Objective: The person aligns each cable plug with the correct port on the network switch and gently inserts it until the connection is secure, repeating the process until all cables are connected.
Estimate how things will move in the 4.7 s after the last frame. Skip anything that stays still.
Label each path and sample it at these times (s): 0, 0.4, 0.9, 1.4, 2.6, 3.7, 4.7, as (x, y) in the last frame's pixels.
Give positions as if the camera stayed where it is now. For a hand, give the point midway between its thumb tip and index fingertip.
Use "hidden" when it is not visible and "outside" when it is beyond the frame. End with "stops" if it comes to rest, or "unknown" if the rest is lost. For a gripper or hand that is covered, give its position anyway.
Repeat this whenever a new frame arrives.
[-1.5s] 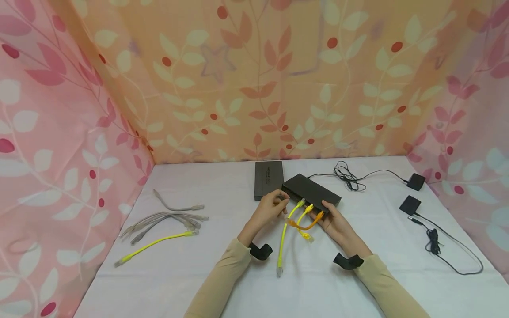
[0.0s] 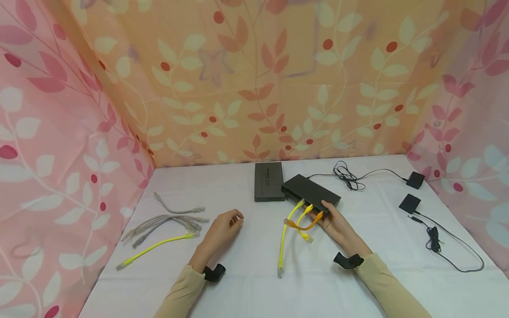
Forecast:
yellow ethernet cable: (157, 245) (157, 245) (157, 245) (156, 246) (148, 261) (209, 224) (182, 260)
left hand: (241, 221) (224, 226) (201, 233) (190, 236) (190, 237) (210, 225) (233, 216)

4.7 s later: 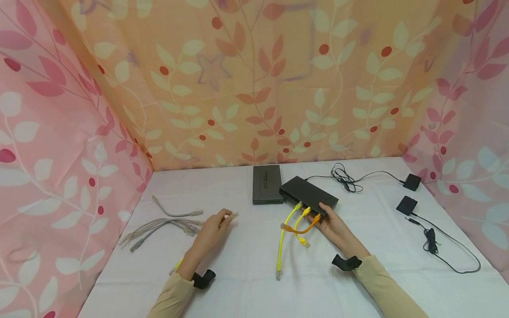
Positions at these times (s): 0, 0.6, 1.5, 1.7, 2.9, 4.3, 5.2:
yellow ethernet cable: (180, 263) (191, 258) (252, 219) (255, 217) (278, 210) (269, 229) (270, 230)
left hand: (231, 218) (243, 220) (262, 216) (266, 214) (286, 206) (291, 203) (291, 205)

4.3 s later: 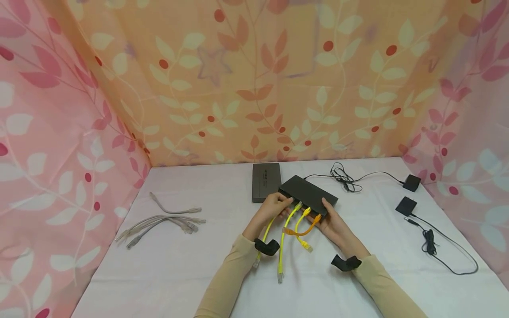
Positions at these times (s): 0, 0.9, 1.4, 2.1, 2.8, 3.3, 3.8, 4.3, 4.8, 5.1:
black network switch: (309, 194) (309, 195) (313, 193) (321, 188) (334, 181) (336, 178) (340, 175) stops
yellow ethernet cable: (268, 228) (269, 229) (266, 227) (281, 200) (289, 183) (293, 179) (296, 175) stops
left hand: (291, 203) (291, 204) (292, 202) (286, 206) (276, 199) (272, 188) (272, 185) stops
right hand: (320, 200) (316, 203) (320, 201) (327, 197) (337, 188) (337, 186) (341, 182) (342, 179) (343, 182) (339, 189)

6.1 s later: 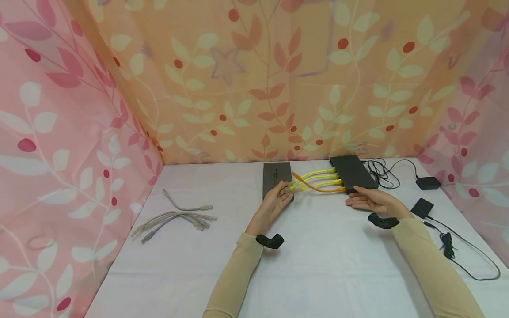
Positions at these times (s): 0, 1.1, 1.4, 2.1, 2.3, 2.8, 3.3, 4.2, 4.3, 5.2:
left hand: (284, 182) (277, 179) (272, 179) (264, 176) (263, 177) (264, 183) (270, 187) (275, 192) stops
right hand: (353, 192) (345, 191) (331, 194) (302, 199) (297, 197) (292, 196) (293, 200) (289, 205) (289, 204) (288, 191)

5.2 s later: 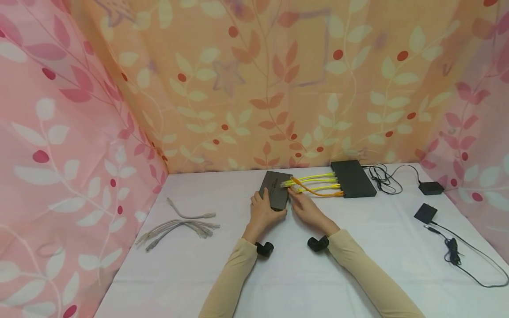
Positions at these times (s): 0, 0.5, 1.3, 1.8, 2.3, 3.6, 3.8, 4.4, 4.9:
gray network switch: (276, 190) (275, 193) (275, 200) (275, 205) (276, 208) (279, 217) stops
left hand: (275, 200) (273, 203) (270, 209) (269, 214) (270, 219) (273, 230) (274, 230) (284, 222) (286, 220)
right hand: (290, 197) (289, 193) (290, 189) (291, 189) (290, 189) (294, 200) (298, 202) (318, 207) (343, 211)

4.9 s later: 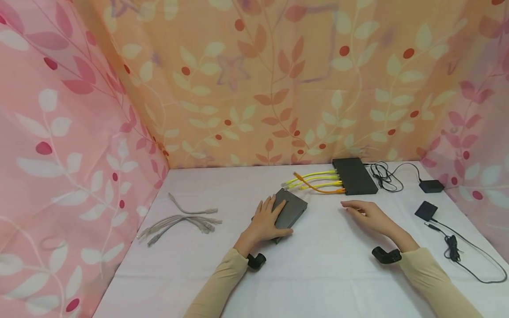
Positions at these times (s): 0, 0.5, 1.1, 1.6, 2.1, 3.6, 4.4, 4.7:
black power adapter with bundled cord: (452, 243) (452, 243) (452, 243) (452, 243) hidden (393, 226) (384, 232) (382, 233)
right hand: (345, 208) (375, 207) (409, 218) (428, 228) unknown

